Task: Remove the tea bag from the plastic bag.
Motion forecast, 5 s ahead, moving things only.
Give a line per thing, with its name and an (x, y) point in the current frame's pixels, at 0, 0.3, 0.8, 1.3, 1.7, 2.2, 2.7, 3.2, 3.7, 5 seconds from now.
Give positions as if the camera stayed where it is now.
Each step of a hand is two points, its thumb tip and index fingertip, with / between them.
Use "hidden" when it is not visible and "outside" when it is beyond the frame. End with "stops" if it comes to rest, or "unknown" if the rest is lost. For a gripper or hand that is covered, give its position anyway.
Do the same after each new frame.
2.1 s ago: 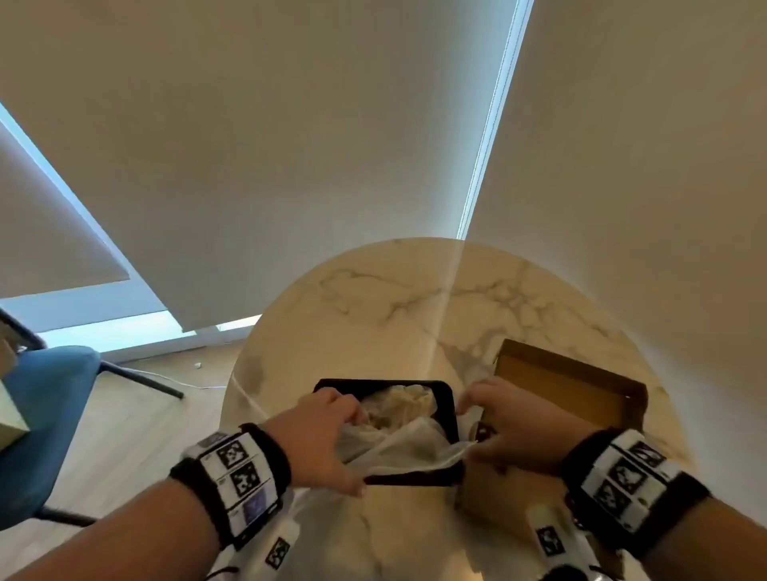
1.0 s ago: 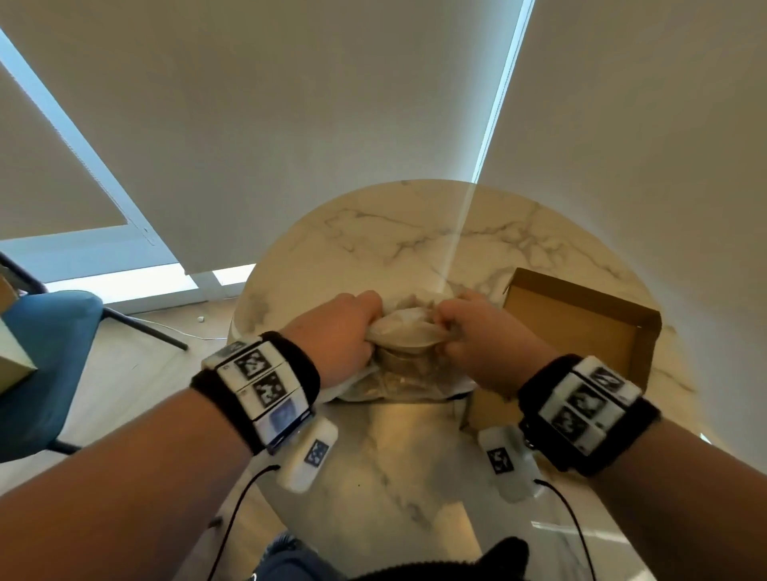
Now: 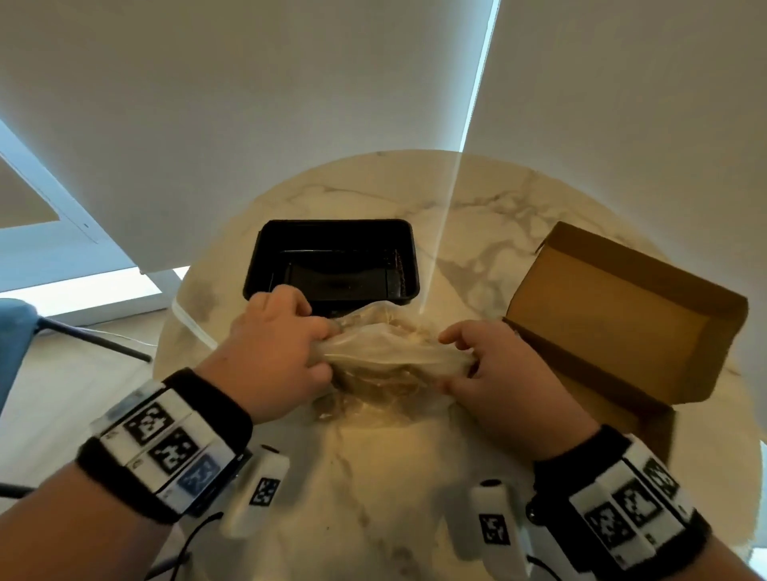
translucent plastic bag: (383, 363) (387, 373) (391, 407) (320, 390) (437, 416) (398, 415) (393, 418) (386, 436) (393, 429) (379, 418)
left hand: (335, 366)/(342, 341) (342, 378)/(353, 369) (315, 376)/(326, 383) (495, 416)/(484, 384) (452, 399)/(443, 385) (305, 431)/(301, 423) (280, 444)/(279, 450) (270, 444)/(269, 465) (419, 447)/(392, 376) (331, 391)/(328, 386)
right hand: (434, 376)/(428, 338) (447, 395)/(449, 378) (488, 401)/(487, 391) (483, 412)/(471, 416) (498, 398)/(493, 400) (525, 378)/(521, 389) (528, 379)/(523, 385) (515, 411)/(539, 385) (408, 441)/(392, 436) (444, 410)/(433, 403)

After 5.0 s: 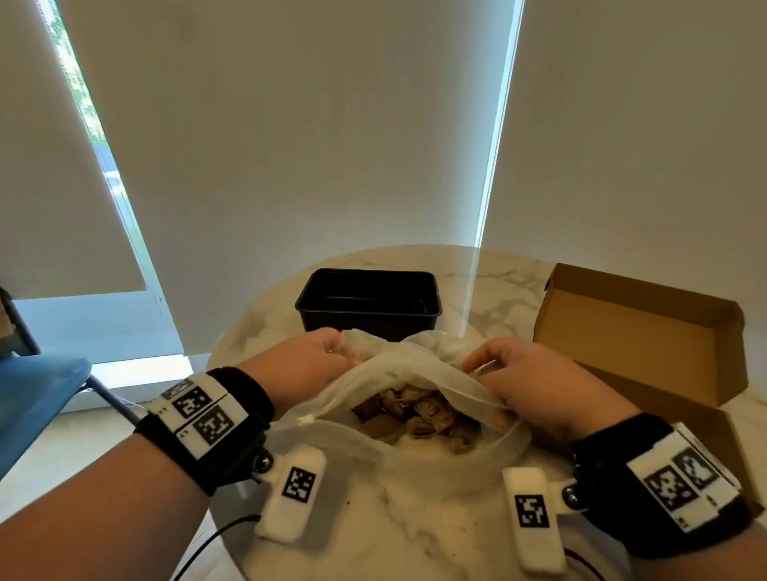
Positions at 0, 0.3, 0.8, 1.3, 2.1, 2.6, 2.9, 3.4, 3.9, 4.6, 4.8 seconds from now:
translucent plastic bag: (405, 401) (407, 374) (411, 378) (426, 366) (422, 372) (411, 370) (396, 336) (429, 343) stops
left hand: (365, 359)/(361, 363) (371, 308)/(351, 310) (380, 310)/(349, 309) (395, 310)/(349, 293) (392, 315)/(352, 320) (369, 298)/(328, 289) (458, 401)/(472, 397) (442, 420)/(442, 370) (435, 397)/(442, 369) (452, 407)/(447, 383) (458, 420)/(453, 397)
right hand: (466, 378)/(456, 371) (480, 333)/(484, 310) (468, 325)/(454, 332) (500, 302)/(486, 303) (475, 314)/(480, 303) (487, 360)/(470, 383) (483, 346)/(440, 342) (487, 369)/(488, 347) (499, 366)/(493, 362) stops

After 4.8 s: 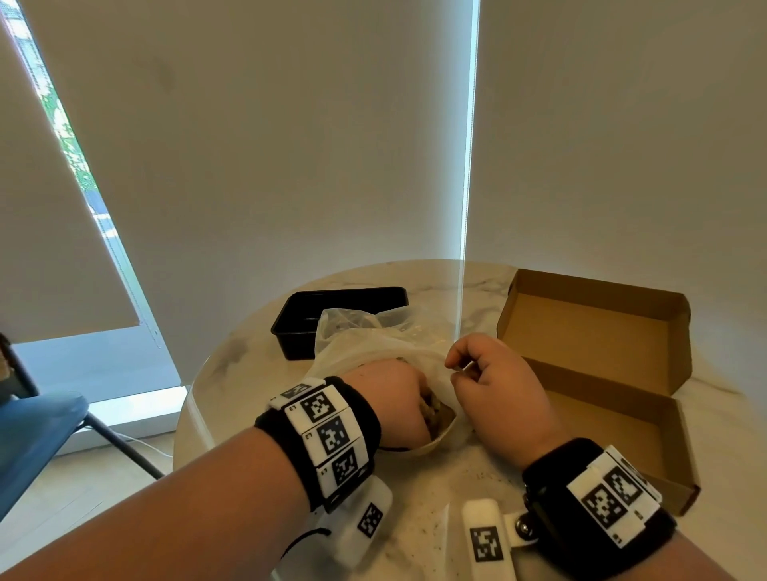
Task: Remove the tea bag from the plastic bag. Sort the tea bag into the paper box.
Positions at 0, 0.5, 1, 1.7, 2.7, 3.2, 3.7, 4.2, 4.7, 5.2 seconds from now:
translucent plastic bag: (386, 351) (386, 344) (393, 401) (381, 386) (323, 374) stops
bunch of tea bags: (430, 407) (431, 398) (396, 340) (379, 253) (452, 260) (467, 332) (467, 353) (466, 356) (464, 348) (458, 345)
pale tea bag with red tag: hidden hidden hidden hidden hidden (500, 322) (489, 339) (490, 341) (511, 334) (521, 329)
left hand: (421, 426)/(419, 405) (403, 385)/(411, 379) (411, 342)/(429, 321) (383, 246)/(389, 226) (450, 253)/(449, 238) (480, 324)/(480, 307) (480, 302)/(495, 325) (463, 303)/(479, 324) (455, 301)/(476, 323) (459, 303)/(471, 318)
right hand: (457, 373)/(442, 367) (463, 368)/(447, 360) (455, 370)/(440, 357) (453, 376)/(432, 362) (557, 278)/(545, 265) (494, 331)/(495, 304) (491, 341)/(495, 329) (500, 335)/(500, 328) (524, 323)/(520, 320) (536, 319)/(536, 311)

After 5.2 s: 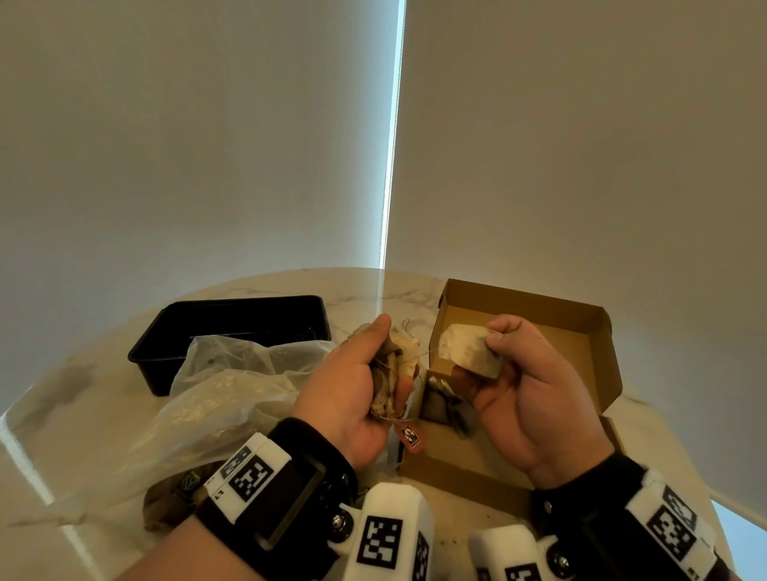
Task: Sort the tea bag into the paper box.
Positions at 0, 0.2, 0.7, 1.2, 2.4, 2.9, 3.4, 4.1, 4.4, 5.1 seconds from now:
bunch of tea bags: (391, 369) (386, 365) (370, 353) (413, 377) (440, 389) (432, 403) (439, 436) (442, 405) (443, 400) (403, 356)
pale tea bag with red tag: (469, 349) (487, 342) (524, 321) (552, 285) (509, 332) (525, 324) (564, 275) (484, 336) (510, 348) (592, 437)
left hand: (393, 317)/(406, 335) (401, 334)/(406, 336) (379, 335)/(375, 325) (424, 336)/(431, 349) (452, 336)/(465, 347) (450, 351)/(459, 370) (471, 387)/(482, 405) (451, 336)/(470, 358) (451, 334)/(472, 359) (389, 299)/(414, 312)
right hand: (485, 336)/(485, 327) (503, 333)/(504, 323) (542, 313)/(546, 310) (569, 279)/(567, 277) (527, 330)/(520, 312) (530, 311)/(513, 317) (573, 258)/(547, 253) (468, 342)/(456, 356) (493, 341)/(485, 362) (575, 415)/(577, 402)

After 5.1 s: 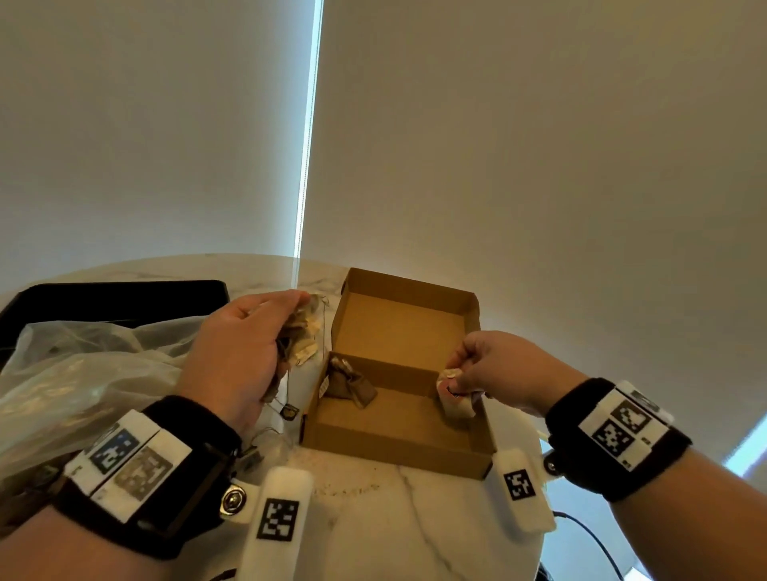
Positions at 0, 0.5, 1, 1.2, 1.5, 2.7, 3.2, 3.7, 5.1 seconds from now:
bunch of tea bags: (300, 335) (298, 334) (293, 333) (282, 331) (258, 314) (240, 316) (281, 340) (300, 358) (308, 407)
pale tea bag with red tag: (455, 397) (453, 410) (459, 406) (455, 414) (455, 414) (455, 414) hidden hidden hidden
flat white tea bag: (304, 350) (302, 351) (298, 351) (287, 348) (265, 345) (274, 365) (301, 318) (326, 318) (470, 420)
left hand: (287, 283)/(311, 295) (285, 284)/(308, 293) (278, 280)/(299, 285) (263, 275)/(282, 284) (230, 263)/(262, 272) (222, 275)/(247, 286) (286, 279)/(297, 315) (308, 304)/(323, 313) (344, 399)/(326, 401)
right hand: (446, 381)/(448, 371) (444, 395)/(440, 383) (453, 381)/(454, 372) (421, 349)/(429, 345) (324, 310)/(317, 315) (292, 374)/(289, 375) (328, 373)/(299, 337) (368, 323)/(374, 294) (470, 394)/(472, 386)

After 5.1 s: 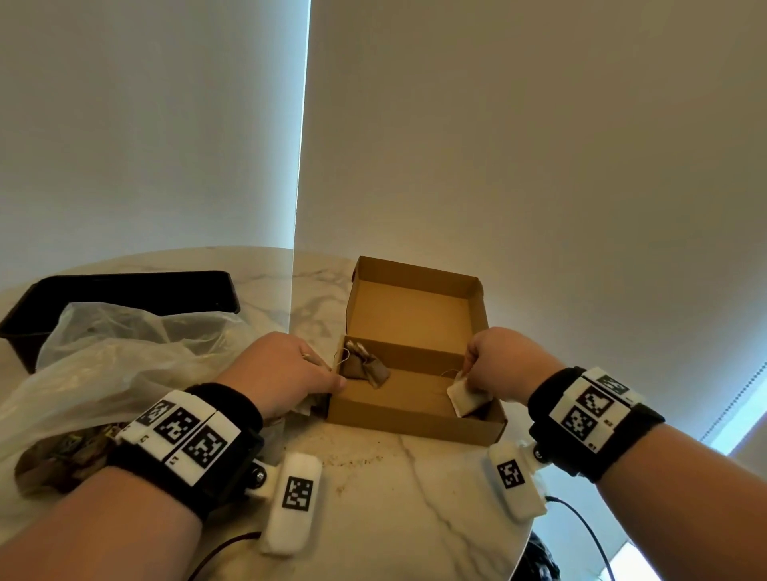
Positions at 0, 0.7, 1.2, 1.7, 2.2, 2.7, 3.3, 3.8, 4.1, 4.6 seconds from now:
bunch of tea bags: (314, 386) (310, 382) (287, 329) (293, 331) (300, 330) (304, 340) (282, 324) (318, 357) stops
flat white tea bag: (467, 397) (461, 394) (457, 376) stops
crumpled beige tea bag: hidden hidden (310, 324) (312, 310) (336, 304) (345, 307) (366, 295) (370, 284) (368, 284) (359, 288)
left hand: (348, 377)/(331, 380) (345, 380)/(329, 378) (275, 261)/(323, 301) (293, 281)/(314, 295) (306, 284)/(323, 295) (320, 291)/(339, 296) (284, 281)/(294, 281) (348, 369)/(347, 358) (339, 364)/(344, 358) (337, 360)/(333, 374)
right hand: (468, 373)/(469, 366) (457, 359)/(458, 363) (365, 299)/(366, 302) (324, 315)/(321, 317) (360, 304)/(343, 295) (363, 304)/(352, 307) (385, 295)/(372, 292) (389, 288)/(374, 283) (387, 289)/(374, 283) (377, 294)/(362, 287)

